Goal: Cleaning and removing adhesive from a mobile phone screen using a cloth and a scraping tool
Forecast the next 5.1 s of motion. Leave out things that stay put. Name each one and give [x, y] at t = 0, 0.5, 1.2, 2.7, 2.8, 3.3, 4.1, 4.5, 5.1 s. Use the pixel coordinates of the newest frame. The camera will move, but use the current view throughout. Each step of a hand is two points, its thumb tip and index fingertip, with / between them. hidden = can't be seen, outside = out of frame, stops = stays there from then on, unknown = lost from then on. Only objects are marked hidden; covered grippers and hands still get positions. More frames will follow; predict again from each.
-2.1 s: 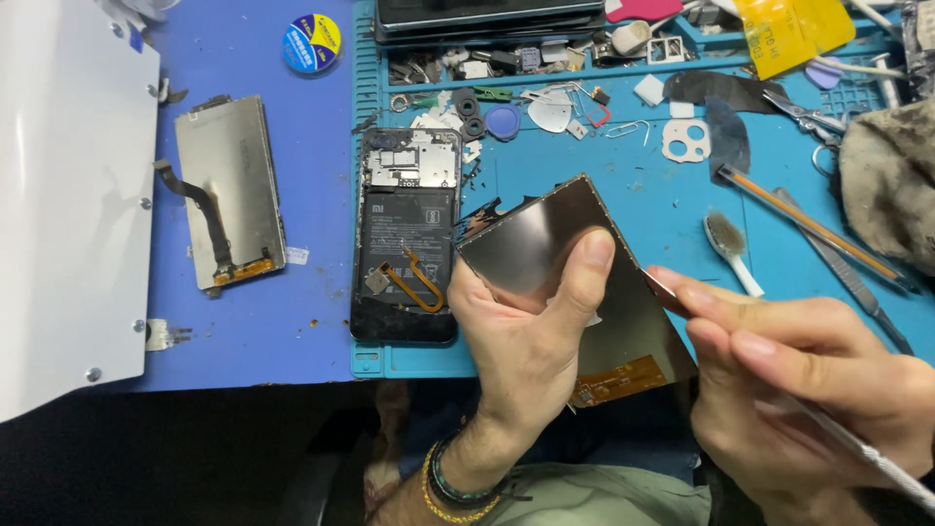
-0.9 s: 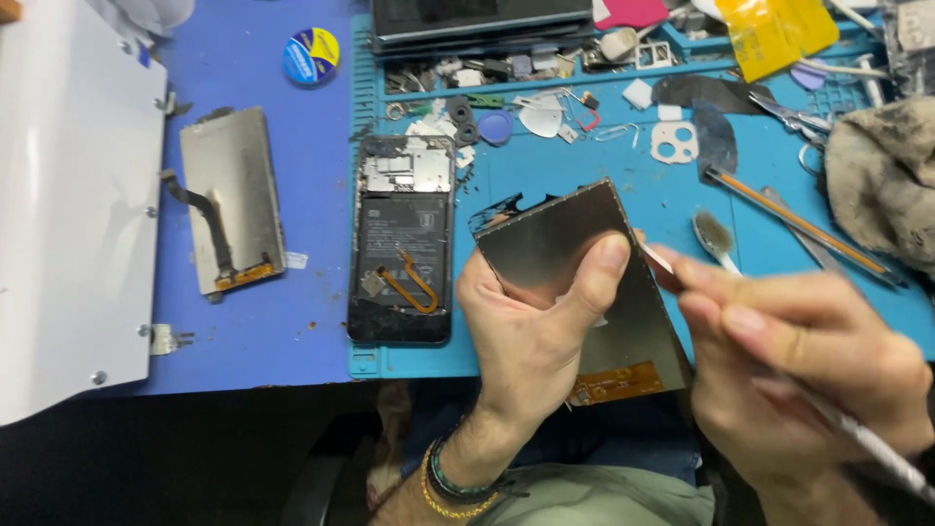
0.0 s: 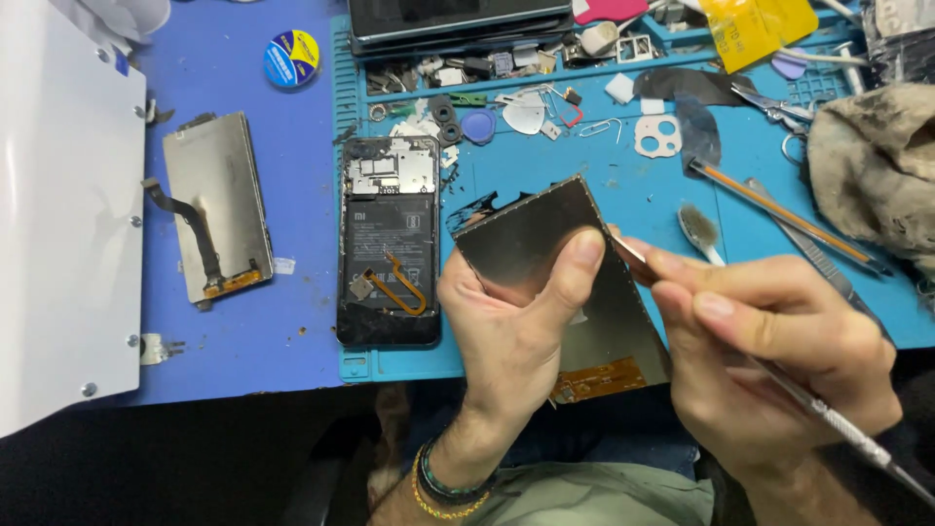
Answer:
metal scraping tool: [767, 365] [783, 336] [784, 324] [769, 357] [777, 339] [771, 352] [818, 300] [771, 301] [771, 344]
left hand: [590, 235]/[583, 235] [604, 242]/[591, 231] [576, 237]/[587, 266] [594, 241]/[588, 208] [596, 240]/[594, 205] [595, 238]/[594, 203] [591, 233]/[585, 203] [588, 233]/[587, 201] [598, 241]/[597, 208]
right hand: [673, 296]/[698, 326] [701, 266]/[719, 330] [709, 252]/[722, 297] [682, 264]/[701, 306] [695, 260]/[694, 302] [678, 264]/[709, 315] [744, 240]/[762, 280] [685, 251]/[747, 280] [675, 259]/[702, 315]

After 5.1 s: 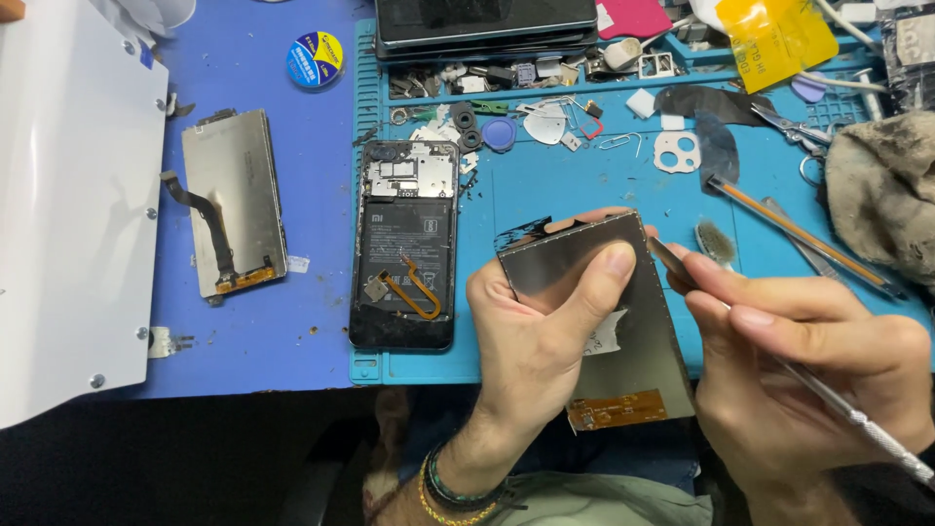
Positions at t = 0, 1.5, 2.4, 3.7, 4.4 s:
metal scraping tool: [792, 365] [784, 351] [779, 381] [770, 376] [769, 366]
right hand: [696, 277]/[722, 334] [680, 278]/[711, 314] [666, 286]/[718, 348] [663, 291]/[711, 335] [675, 333]/[709, 332]

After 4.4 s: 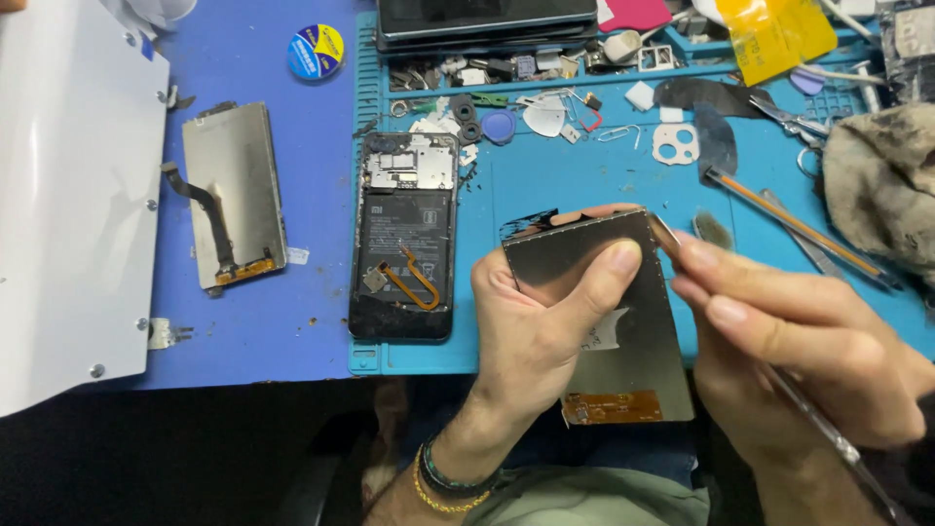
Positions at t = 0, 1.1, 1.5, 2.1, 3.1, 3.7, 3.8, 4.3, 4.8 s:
phone screen with white sticker and orange flex cable: [605, 320] [603, 319] [599, 322] [605, 319] [613, 327] [609, 328] [612, 332] [617, 341] [626, 345]
metal scraping tool: [770, 365] [745, 365] [737, 374] [745, 377] [761, 367] [754, 368] [750, 384] [766, 381] [773, 368]
left hand: [626, 253]/[627, 219] [627, 254]/[627, 220] [620, 250]/[622, 215] [627, 254]/[629, 222] [641, 260]/[638, 223] [635, 249]/[636, 211] [641, 255]/[643, 219] [651, 262]/[651, 230] [660, 271]/[659, 234]
right hand: [676, 332]/[710, 330] [703, 384]/[696, 345] [688, 369]/[683, 336] [698, 380]/[693, 340] [699, 354]/[707, 328] [692, 328]/[703, 318] [709, 373]/[708, 339] [726, 378]/[710, 343] [722, 363]/[717, 332]

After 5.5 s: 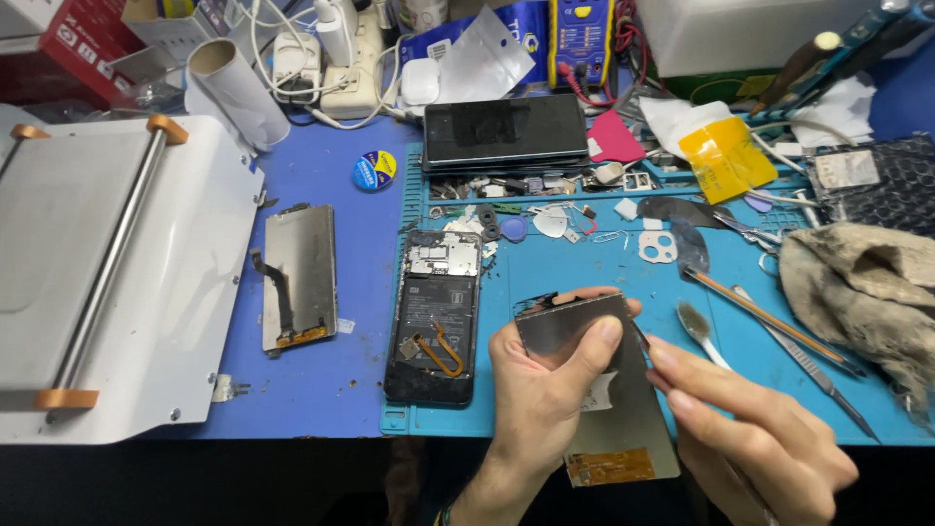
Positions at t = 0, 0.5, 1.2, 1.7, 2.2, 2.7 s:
metal scraping tool: [701, 421] [698, 417] [765, 415] [756, 305] [717, 313] [677, 325]
left hand: [617, 327]/[620, 302] [611, 326]/[614, 301] [611, 326]/[610, 298] [624, 331]/[624, 306] [638, 344]/[631, 321] [642, 344]/[631, 321]
right hand: [671, 428]/[664, 388] [664, 417]/[651, 379] [692, 330]/[715, 368] [696, 302]/[667, 298] [660, 324]/[664, 330] [672, 325]/[681, 333]

